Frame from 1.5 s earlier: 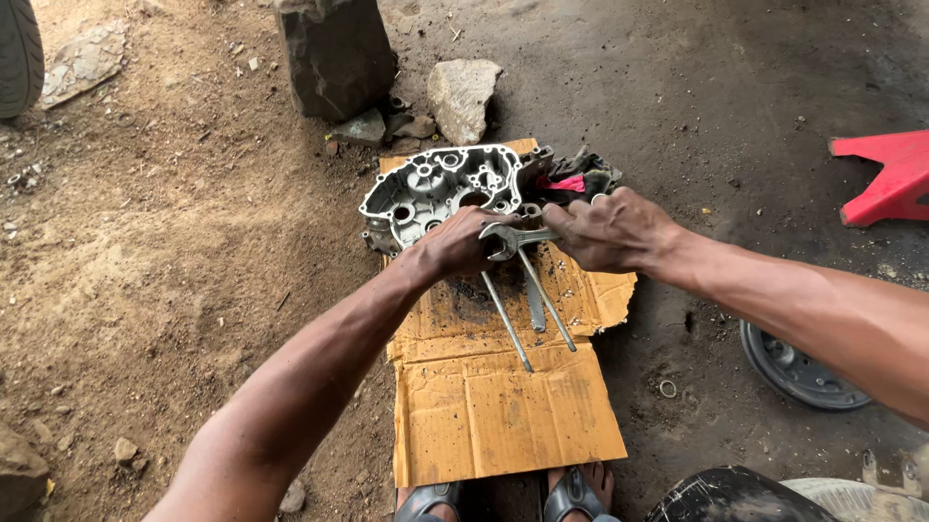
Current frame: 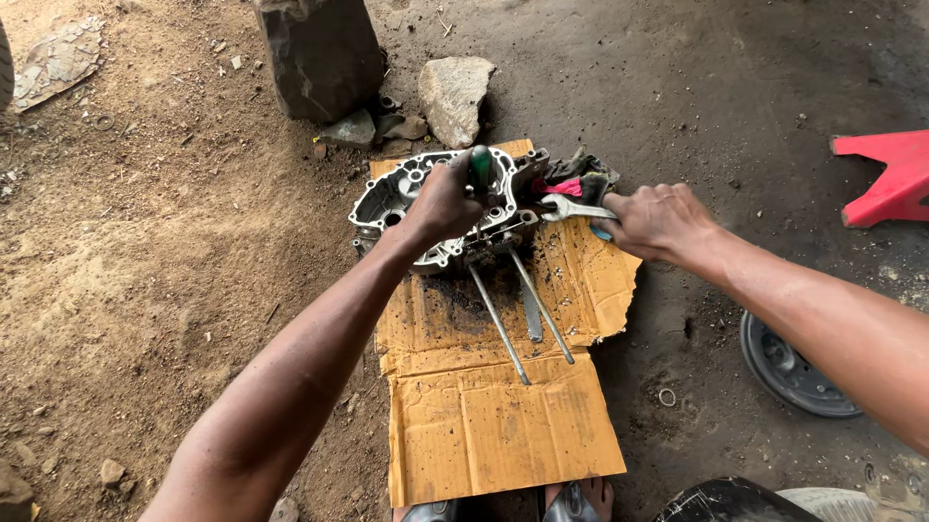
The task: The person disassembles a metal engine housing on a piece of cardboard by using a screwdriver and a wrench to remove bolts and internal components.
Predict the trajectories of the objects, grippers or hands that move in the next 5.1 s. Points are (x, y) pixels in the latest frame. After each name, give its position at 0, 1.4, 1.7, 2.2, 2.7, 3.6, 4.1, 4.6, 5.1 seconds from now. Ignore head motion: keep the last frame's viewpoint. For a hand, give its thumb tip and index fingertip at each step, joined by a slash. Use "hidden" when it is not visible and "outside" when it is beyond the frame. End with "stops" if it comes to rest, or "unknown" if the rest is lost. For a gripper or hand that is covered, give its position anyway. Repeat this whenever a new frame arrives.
silver open-end wrench: (598, 212) (557, 142) (566, 167) (571, 104) (523, 156) (449, 181) (456, 155) (509, 153) (541, 153)
green-handled screwdriver: (478, 177) (459, 193) (478, 172) (492, 180) (483, 179) (413, 214) (423, 202) (462, 185) (405, 217)
left hand: (493, 197)/(494, 169) (468, 204)/(475, 195) (490, 197)/(491, 167) (481, 201)/(498, 175) (488, 199)/(496, 172) (429, 215)/(430, 200) (445, 206)/(433, 180) (473, 195)/(483, 160) (424, 208)/(414, 200)
right hand: (594, 219)/(628, 220) (557, 156)/(571, 176) (569, 178)/(584, 183) (570, 125)/(574, 139) (537, 175)/(540, 189) (483, 160)/(448, 169) (482, 145)/(489, 162) (547, 154)/(538, 162) (553, 158)/(552, 166)

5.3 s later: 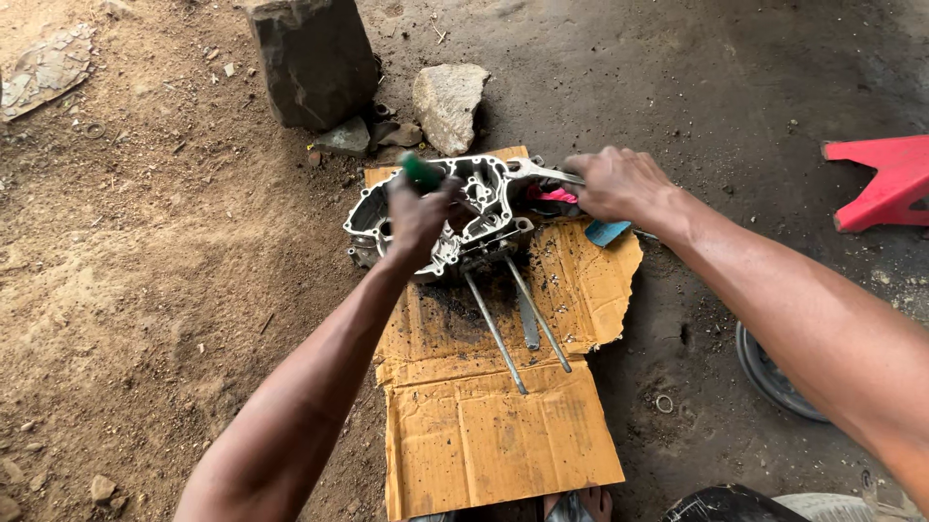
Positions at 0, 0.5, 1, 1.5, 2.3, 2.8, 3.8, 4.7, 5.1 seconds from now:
silver open-end wrench: (563, 175) (578, 191) (555, 198) (519, 211) (442, 195) (383, 183) (485, 179) (550, 207) (545, 250)
green-handled screwdriver: (433, 186) (463, 195) (427, 238) (421, 267) (419, 261) (434, 232) (471, 205) (447, 256) (458, 305)
left hand: (453, 184)/(442, 175) (485, 201)/(478, 192) (448, 235)/(444, 230) (431, 254)/(422, 244) (429, 246)/(423, 243) (448, 236)/(433, 221) (486, 211)/(483, 202) (465, 241)/(460, 250) (480, 314)/(459, 331)
right hand: (577, 180)/(570, 183) (594, 196)/(579, 187) (564, 203)/(562, 197) (530, 213)/(522, 209) (411, 228)/(417, 240) (408, 182)/(380, 183) (504, 181)/(490, 181) (557, 212)/(568, 214) (575, 240)/(562, 234)

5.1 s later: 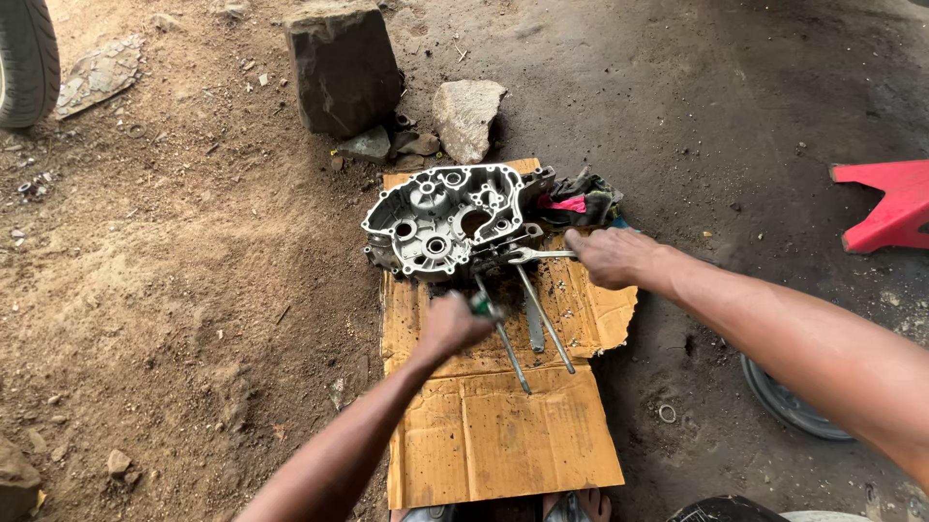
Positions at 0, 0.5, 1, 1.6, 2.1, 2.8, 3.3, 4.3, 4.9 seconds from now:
silver open-end wrench: (562, 254) (594, 240) (596, 227) (578, 234) (579, 242) (543, 258) (514, 251) (498, 174) (471, 150)
green-handled screwdriver: (475, 303) (477, 274) (399, 152) (389, 143) (346, 240) (329, 410) (378, 211) (374, 219) (379, 224)
metal engine housing with two long studs: (450, 223) (449, 206) (477, 278) (451, 262) (412, 283) stops
left hand: (496, 313)/(474, 329) (485, 295)/(486, 279) (430, 185)/(423, 183) (407, 128)/(418, 163) (346, 207)/(364, 235) (349, 404)/(339, 421) (400, 221)/(391, 192) (401, 226)/(376, 176) (404, 231)/(385, 181)
right hand: (592, 245)/(579, 239) (628, 244)/(621, 233) (631, 223)/(620, 217) (585, 234)/(599, 224) (596, 237)/(594, 228) (569, 243)/(552, 235) (536, 238)/(516, 240) (512, 174)/(542, 156) (493, 161)/(507, 145)

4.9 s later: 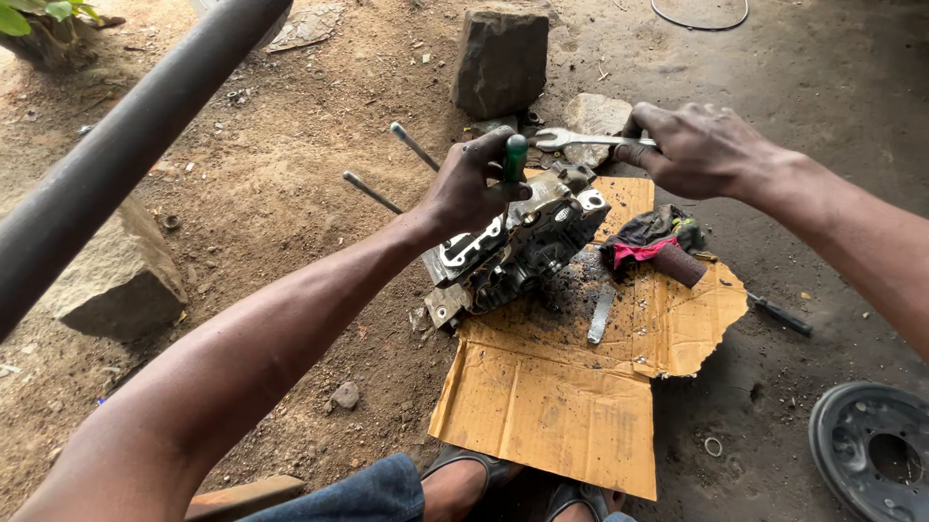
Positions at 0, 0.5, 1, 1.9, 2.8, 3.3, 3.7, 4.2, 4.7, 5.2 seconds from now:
silver open-end wrench: (607, 139) (574, 132) (571, 130) (576, 117) (614, 140) (603, 114) (562, 141) (569, 94) (583, 89) (586, 106)
green-handled screwdriver: (511, 180) (507, 177) (508, 174) (507, 165) (510, 173) (509, 181) (507, 176) (512, 166) (518, 162) (522, 162)
left hand: (530, 191)/(528, 146) (525, 185)/(522, 136) (526, 184)/(524, 147) (524, 178)/(522, 155) (525, 188)/(527, 155) (527, 192)/(522, 167) (529, 182)/(526, 158) (530, 174)/(526, 157) (536, 178)/(526, 157) (536, 174)/(526, 165)
right hand: (626, 150)/(641, 144) (597, 153)/(582, 152) (599, 150)/(570, 143) (604, 128)/(584, 133) (638, 155)/(611, 139) (618, 140)/(601, 114) (588, 159)/(570, 150) (593, 117)/(568, 110) (603, 101)/(588, 90) (603, 129)/(592, 119)

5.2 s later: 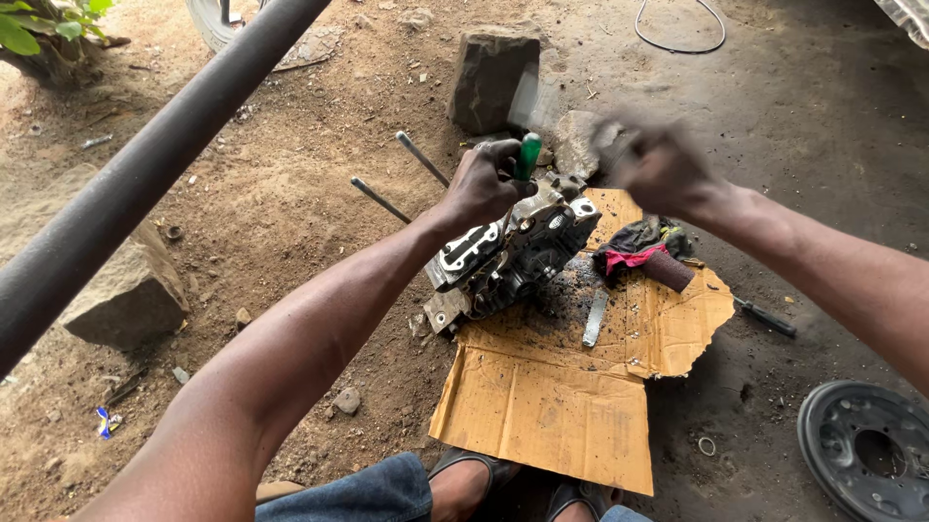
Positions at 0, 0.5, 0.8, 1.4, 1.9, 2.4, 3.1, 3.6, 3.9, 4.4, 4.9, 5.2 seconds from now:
silver open-end wrench: (581, 123) (615, 101) (616, 138) (615, 139) (600, 150) (598, 158) (568, 108) (597, 151) (562, 158) (450, 136) (488, 160) (469, 135)
green-handled screwdriver: (521, 175) (524, 172) (523, 175) (530, 182) (517, 177) (506, 192) (495, 184) (491, 194) (454, 198) stops
left hand: (534, 186)/(525, 178) (532, 183)/(533, 165) (532, 185)/(536, 156) (535, 190)/(551, 167) (525, 189)/(527, 176) (521, 207)/(524, 170) (510, 200)/(512, 163) (507, 204)/(510, 166) (467, 209)/(468, 169) (464, 214)/(463, 179) (469, 212)/(465, 197) (473, 211)/(475, 199)
right hand: (596, 143)/(586, 135) (625, 126)/(613, 97) (620, 155)/(607, 130) (624, 163)/(611, 134) (615, 175)/(602, 151) (612, 181)/(592, 154) (585, 135)/(574, 111) (607, 169)/(591, 148) (577, 179)/(557, 154) (463, 153)/(445, 147) (496, 175)/(479, 165) (482, 149)/(463, 143)

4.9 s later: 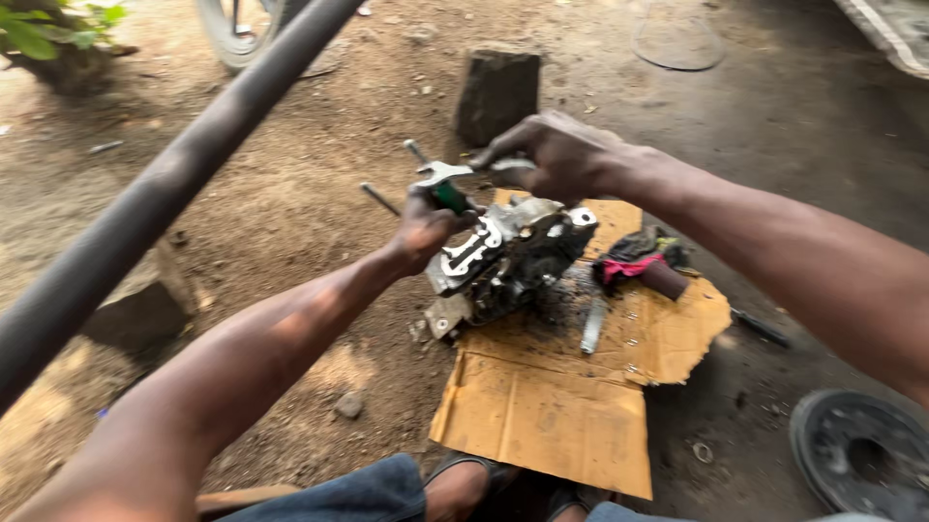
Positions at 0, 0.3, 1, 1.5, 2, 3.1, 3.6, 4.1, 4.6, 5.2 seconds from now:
silver open-end wrench: (491, 167) (473, 142) (543, 117) (543, 150) (562, 151) (524, 149) (514, 140) (536, 114) (586, 143) (591, 169)
green-handled screwdriver: (460, 206) (461, 204) (481, 190) (494, 185) (507, 184) (475, 187) (481, 182) (497, 204) (513, 173) (537, 206)
left hand: (470, 217)/(466, 203) (474, 216)/(477, 205) (488, 203)/(492, 179) (502, 199)/(504, 171) (514, 200)/(516, 167) (484, 203)/(489, 181) (488, 196)/(489, 177) (499, 212)/(497, 193) (519, 189)/(527, 173) (539, 213)/(561, 194)
right hand: (498, 181)/(482, 171) (485, 156)/(467, 150) (558, 135)/(543, 119) (559, 161)/(543, 151) (572, 165)/(557, 156) (536, 163)/(521, 150) (545, 147)/(518, 136) (541, 127)/(525, 108) (595, 161)/(582, 144) (604, 185)/(592, 166)

